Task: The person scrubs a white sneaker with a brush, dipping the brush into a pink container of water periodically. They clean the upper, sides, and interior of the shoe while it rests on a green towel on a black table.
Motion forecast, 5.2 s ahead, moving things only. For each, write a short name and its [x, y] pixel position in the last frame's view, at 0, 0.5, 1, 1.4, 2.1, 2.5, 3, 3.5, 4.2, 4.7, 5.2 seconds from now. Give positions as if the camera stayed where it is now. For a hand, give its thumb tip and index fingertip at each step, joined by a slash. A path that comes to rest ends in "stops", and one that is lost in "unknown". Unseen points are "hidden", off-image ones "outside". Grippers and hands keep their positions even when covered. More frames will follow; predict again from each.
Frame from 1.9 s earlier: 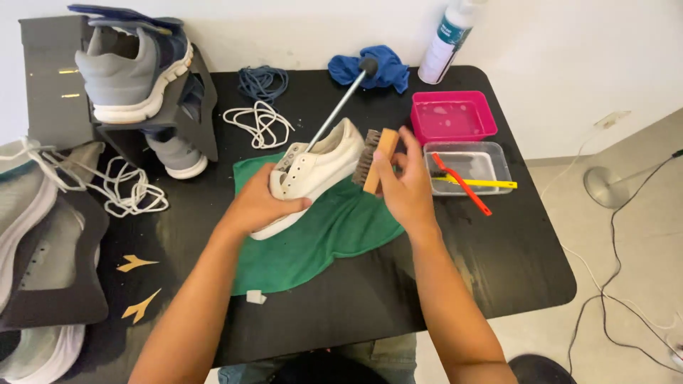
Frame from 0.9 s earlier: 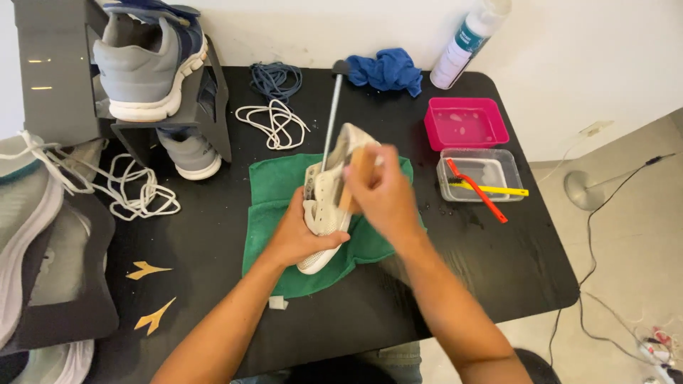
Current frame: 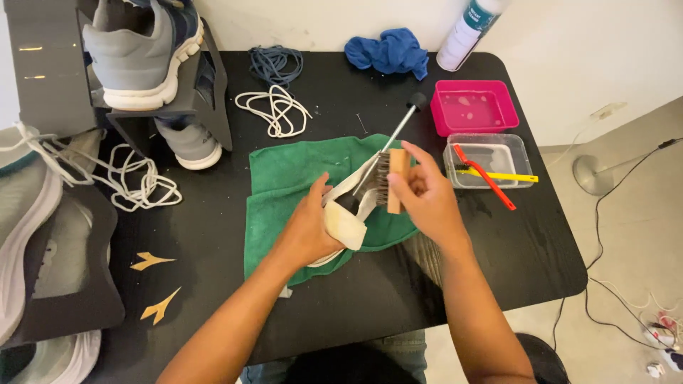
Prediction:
wooden scrub brush: [393, 180] [413, 181] [423, 183] [410, 187] stops
left hand: [355, 245]/[326, 178] [363, 256]/[311, 183] [320, 213]/[310, 167] [381, 213]/[343, 193] [375, 220]/[371, 210] [366, 236]/[350, 217] [380, 238]/[356, 208] [373, 226]/[372, 217] [374, 244]/[381, 210] [374, 219]/[363, 191] [372, 216]/[367, 189]
right hand: [394, 179]/[405, 145] [419, 175]/[429, 155] [431, 174]/[438, 159] [416, 179]/[423, 161] [417, 177]/[422, 159] [419, 173]/[426, 160] [419, 177]/[427, 163] [422, 177]/[431, 162] [422, 178]/[431, 162] [418, 179]/[426, 163] [417, 179]/[424, 164]

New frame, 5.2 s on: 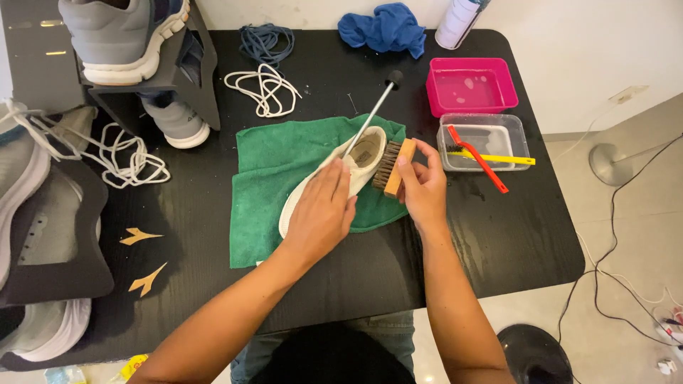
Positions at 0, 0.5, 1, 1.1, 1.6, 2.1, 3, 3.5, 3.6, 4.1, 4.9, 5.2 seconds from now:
white sneaker with shoe tree: [333, 181] [333, 182] [333, 180] [332, 178] [342, 185] [324, 184] [330, 151] [323, 167] [322, 168] [332, 171] [338, 158] [327, 137]
wooden scrub brush: [395, 167] [391, 168] [406, 159] [412, 160] [393, 160] [380, 130] [390, 121] [360, 126] [359, 126] [354, 150] [333, 179] [320, 198]
left hand: [354, 196]/[348, 167] [343, 184]/[339, 157] [365, 198]/[321, 147] [356, 194]/[323, 156] [363, 186]/[337, 157] [347, 176]/[328, 151] [346, 148]/[329, 120] [337, 139]/[328, 135] [332, 133]/[331, 138] [330, 133]/[337, 139] [325, 127]/[332, 124] [307, 111]/[316, 106]
right hand: [402, 158]/[412, 143] [398, 161]/[408, 137] [417, 154]/[428, 148] [421, 153]/[431, 147] [398, 150]/[415, 145] [383, 116]/[397, 105] [398, 107]/[403, 97] [357, 118]/[372, 104] [354, 120]/[373, 103] [350, 141]/[367, 129] [330, 175]/[343, 159] [310, 197]/[325, 169]

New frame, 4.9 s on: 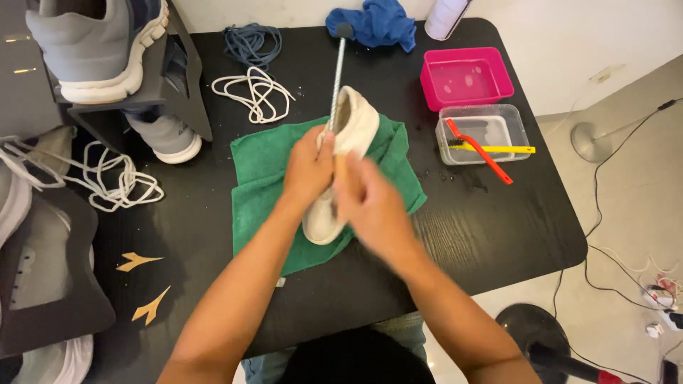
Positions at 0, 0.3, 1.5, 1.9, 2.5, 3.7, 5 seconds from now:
white sneaker with shoe tree: [341, 163] [330, 142] [308, 163] stops
wooden scrub brush: [341, 187] [329, 207] [401, 152] [391, 160] [390, 163] [377, 188] [385, 149]
left hand: [326, 133]/[332, 128] [308, 118]/[316, 111] [326, 163]/[343, 143] [357, 154]/[357, 140] [365, 171]/[363, 162] [356, 179]/[357, 177] [345, 176]/[361, 161]
right hand: [340, 183]/[349, 164] [319, 208]/[331, 176] [410, 141]/[408, 128] [395, 150]/[398, 135] [397, 152]/[401, 144] [372, 186]/[389, 167] [394, 138]/[386, 137]

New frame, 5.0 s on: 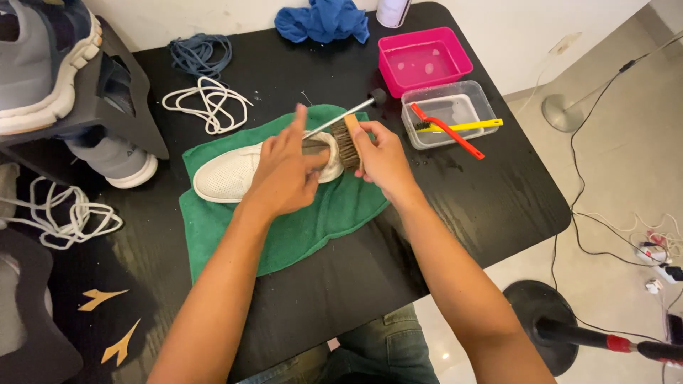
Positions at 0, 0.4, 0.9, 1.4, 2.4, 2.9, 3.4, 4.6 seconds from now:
white sneaker with shoe tree: [269, 171] [271, 171] [276, 165] [266, 187] [250, 184] [272, 170] [272, 161] [256, 159]
wooden scrub brush: [350, 142] [348, 138] [356, 158] [319, 208] [288, 183] [389, 135] [457, 108] [480, 83]
left hand: [314, 176]/[328, 158] [317, 175]/[319, 147] [312, 149]/[327, 144] [283, 213]/[295, 209] [271, 225]/[276, 195] [274, 211]/[277, 180] [275, 200]/[282, 183] [273, 203]/[273, 194]
right hand: [356, 129]/[350, 130] [349, 125]/[342, 122] [366, 156]/[347, 132] [319, 211]/[323, 177] [287, 195]/[285, 152] [403, 154]/[391, 110] [475, 114]/[453, 96] [478, 103]/[493, 77]

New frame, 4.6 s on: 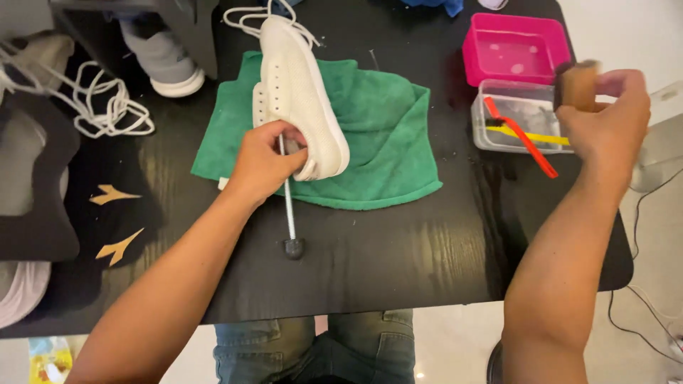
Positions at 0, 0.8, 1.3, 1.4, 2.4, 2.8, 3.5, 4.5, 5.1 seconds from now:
white sneaker with shoe tree: [299, 101] [297, 104] [291, 102] [291, 104] [292, 105] [295, 105] [311, 122] [307, 120] [311, 127]
wooden scrub brush: [577, 90] [404, 95] [325, 139] [330, 142] [306, 107] [307, 102] [319, 94] [297, 109] [337, 122]
left hand: [303, 154]/[305, 145] [310, 166]/[307, 155] [317, 161]/[309, 149] [318, 165]/[309, 151] [311, 168]/[304, 150] [314, 170]/[306, 148] [309, 191]/[298, 171] [305, 193]/[297, 170] [303, 201]/[297, 178]
right hand: [566, 113]/[598, 86] [409, 108]/[426, 52] [327, 156]/[327, 110] [331, 160]/[329, 113] [298, 137]/[293, 73] [295, 141]/[287, 85] [312, 137]/[313, 64] [289, 150]/[284, 81] [355, 165]/[320, 85]

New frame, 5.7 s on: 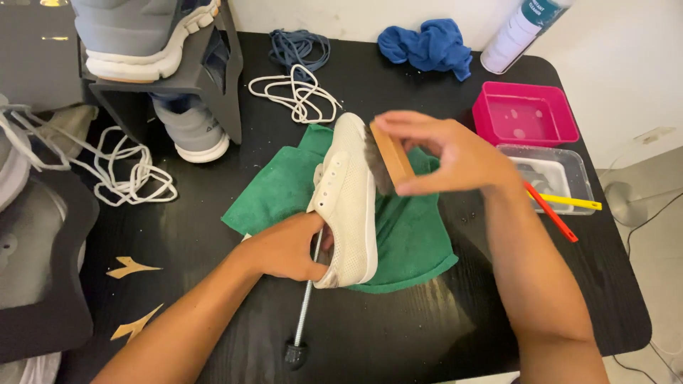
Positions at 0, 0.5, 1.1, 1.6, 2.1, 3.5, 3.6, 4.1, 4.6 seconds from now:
white sneaker with shoe tree: [346, 201] [347, 202] [347, 197] [349, 197] [366, 213] [332, 186] stops
wooden scrub brush: [388, 157] [384, 186] [362, 252] [360, 277] [409, 230] [390, 242] [396, 234] [401, 228] [383, 247]
left hand: [332, 273]/[323, 250] [328, 274]/[321, 249] [329, 270]/[323, 250] [332, 265]/[329, 251] [356, 260]/[364, 270] [353, 240]/[369, 224] [348, 240]/[369, 223] [336, 255]/[362, 198] [338, 262]/[353, 192]
right hand: [399, 196]/[380, 125] [386, 230]/[367, 167] [361, 293]/[361, 229] [350, 330]/[346, 263] [379, 263]/[428, 211] [376, 289]/[409, 226] [380, 269]/[417, 219] [378, 263]/[424, 212] [367, 291]/[409, 220]

